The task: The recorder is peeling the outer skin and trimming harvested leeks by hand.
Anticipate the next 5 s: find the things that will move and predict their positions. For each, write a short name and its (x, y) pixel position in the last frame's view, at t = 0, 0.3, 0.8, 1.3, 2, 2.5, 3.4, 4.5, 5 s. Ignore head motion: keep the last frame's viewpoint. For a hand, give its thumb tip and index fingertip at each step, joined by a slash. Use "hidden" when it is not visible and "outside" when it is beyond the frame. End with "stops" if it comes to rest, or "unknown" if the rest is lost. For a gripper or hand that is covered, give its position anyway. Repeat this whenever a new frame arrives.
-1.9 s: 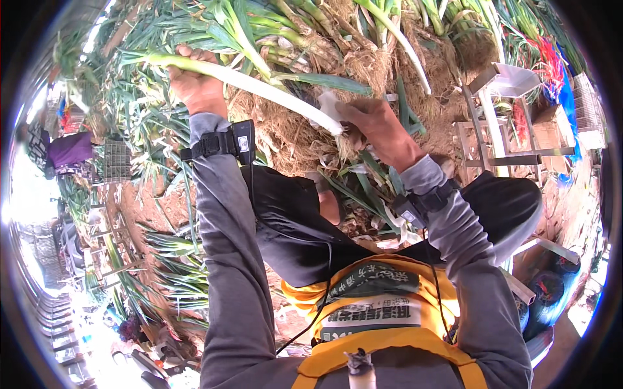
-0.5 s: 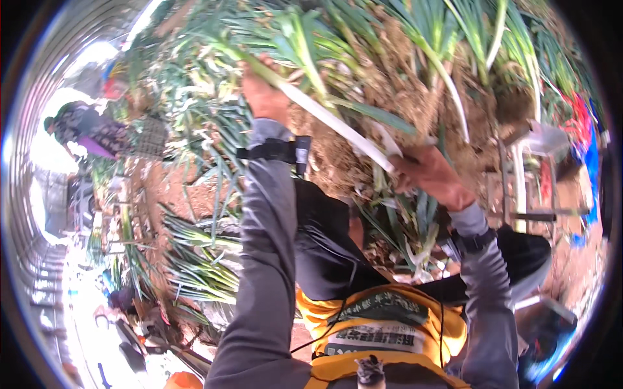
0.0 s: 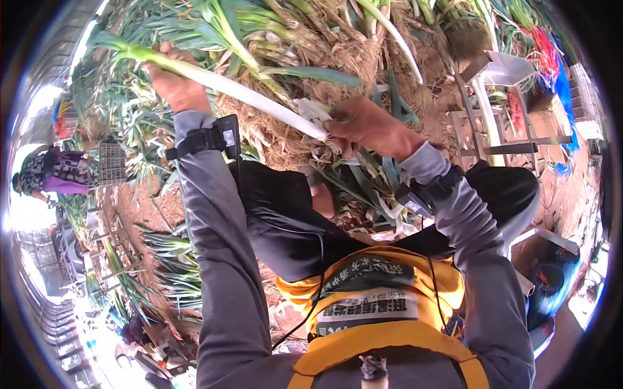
leek with long white stalk: (234, 89) (233, 86) (228, 82) (219, 87) (221, 93) (258, 52) hidden (514, 137) (510, 137)
left hand: (141, 68)/(158, 48) (147, 66)/(162, 48) (151, 70)/(163, 49) (137, 75)/(154, 51) (169, 82)/(180, 76) (188, 54)/(199, 50) (335, 42)/(343, 46) (492, 111)/(498, 103) (494, 120)/(490, 116)
right hand: (331, 132)/(337, 137) (378, 137)/(384, 137) (338, 123)/(342, 125) (364, 122)/(366, 123) (390, 173)/(391, 181) (376, 129)/(372, 109) unknown

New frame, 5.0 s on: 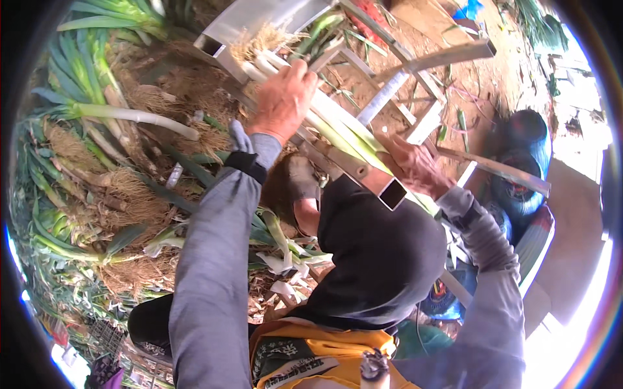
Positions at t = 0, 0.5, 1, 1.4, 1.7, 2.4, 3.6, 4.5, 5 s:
leek with long white stalk: (346, 119) (298, 119) (298, 119) (298, 119) (298, 119) (298, 119) hidden hidden hidden
leek with broad green leaves: hidden hidden hidden hidden hidden hidden hidden (60, 196) (82, 216)
lit cigarette: (375, 373) (375, 373) (375, 373) (375, 373) outside (82, 338) hidden (112, 331) (114, 329)
left hand: (317, 85)/(308, 83) (261, 110)/(255, 96) unknown
right hand: (383, 159)/(378, 136) (397, 157)/(391, 138) (397, 167)/(385, 131) (209, 314)/(184, 286) (233, 288)/(211, 263) (210, 279)/(191, 238) (138, 293)/(138, 261) (74, 212)/(77, 190) (155, 243)/(138, 237)

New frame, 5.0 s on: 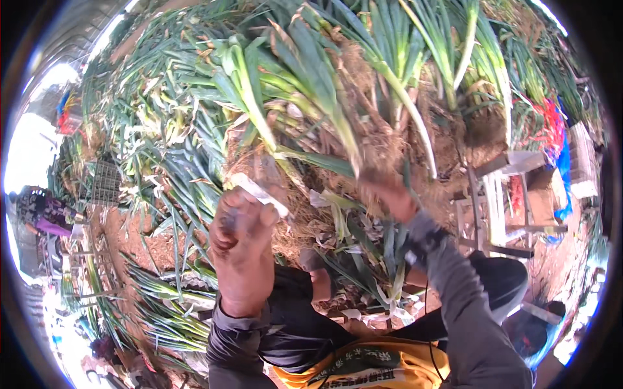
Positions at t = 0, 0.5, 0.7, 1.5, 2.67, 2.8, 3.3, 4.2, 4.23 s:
leek with broad green leaves: (333, 112) (348, 143) (351, 160) (359, 164) (321, 190) (291, 190) (253, 168) (244, 171) (238, 175)
lit cigarette: (261, 195) (368, 371) (368, 383) hidden outside stops
left hand: (268, 214)/(258, 194) outside unknown
right hand: (365, 198)/(361, 180) (372, 220)/(372, 225) (370, 229)/(371, 233) (372, 222)/(375, 215) (316, 166)/(333, 148) (344, 185)/(350, 180) (381, 252)/(388, 234) (384, 266)/(386, 254) (377, 262)/(380, 247)

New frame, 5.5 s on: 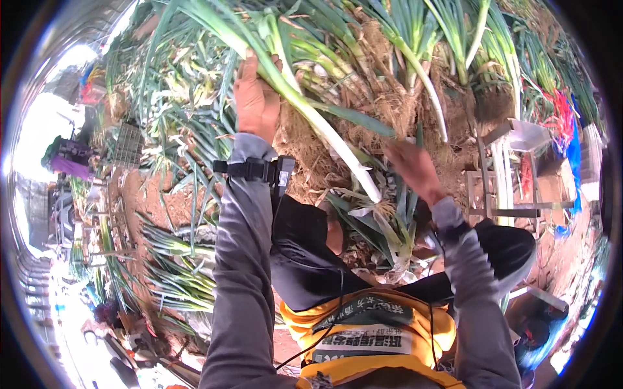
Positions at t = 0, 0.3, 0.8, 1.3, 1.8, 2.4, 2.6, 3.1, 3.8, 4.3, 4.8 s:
leek with broad green leaves: (297, 101) (335, 96) (321, 98) (299, 109) (296, 106) (272, 102) (279, 101) (275, 104) (291, 97) (273, 90) (270, 99)
left hand: (248, 55)/(258, 52) (297, 44)/(304, 40) (289, 40)/(293, 39) (241, 45)/(246, 44) (219, 67)/(223, 65) (206, 79)/(218, 75) (206, 72)/(221, 68) (205, 72)/(218, 66) (208, 57)/(228, 49) (211, 60)/(224, 50) (195, 68)/(218, 56)
right hand: (386, 156)/(388, 148) (313, 79)/(323, 70) (357, 120)/(361, 114) (403, 223)/(406, 216) (374, 191)/(371, 187) (446, 198)/(438, 189) (401, 212)/(401, 209) (378, 180)/(369, 170) (390, 152)/(391, 139) (356, 142)/(356, 135) (483, 146)/(479, 140)

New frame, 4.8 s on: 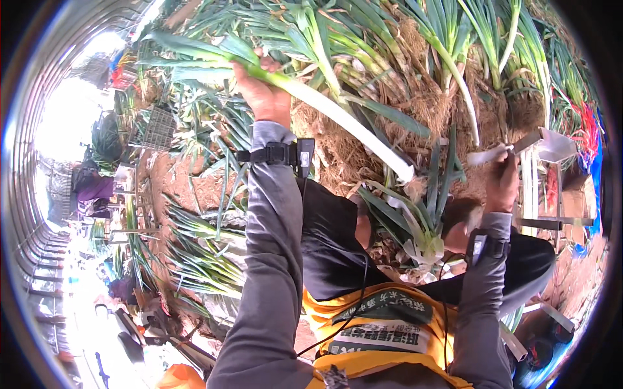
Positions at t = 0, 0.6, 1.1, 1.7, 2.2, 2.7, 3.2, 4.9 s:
leek with broad green leaves: (307, 94) (375, 102) (369, 102) (345, 100) (335, 101) (355, 89) (347, 95) (316, 114)
left hand: (233, 61)/(255, 50) (335, 49)/(362, 43) (336, 46)/(363, 39) (328, 44)/(334, 42) (280, 37)/(298, 33) (302, 38)/(312, 36) (291, 38)/(295, 36) (267, 74)/(255, 70)
right hand: (509, 153)/(505, 147) (371, 74)/(370, 64) (368, 73)/(368, 66) (394, 98)/(405, 92) (430, 213)/(434, 205) (376, 116)/(379, 110) (380, 165)/(383, 159) (400, 176)/(403, 156)

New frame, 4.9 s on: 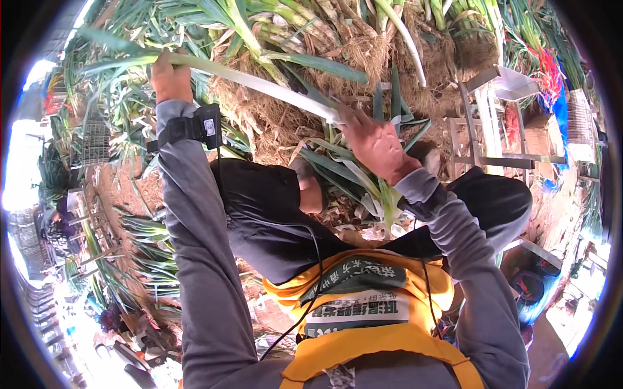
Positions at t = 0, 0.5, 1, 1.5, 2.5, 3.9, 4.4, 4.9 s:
leek with broad green leaves: (238, 77) (245, 82) (235, 71) (242, 67) (550, 47) (511, 157) (506, 155) (503, 136)
left hand: (183, 48)/(172, 46) (167, 56)/(170, 55) (169, 46)/(175, 44) (166, 50)/(179, 45) (370, 28)/(381, 34) (499, 138)/(506, 130) (490, 139)/(495, 137) (498, 135)/(501, 127)
right hand: (346, 129)/(346, 106) (374, 174)/(373, 161) (376, 134)/(383, 94) (448, 196)/(424, 196) unknown

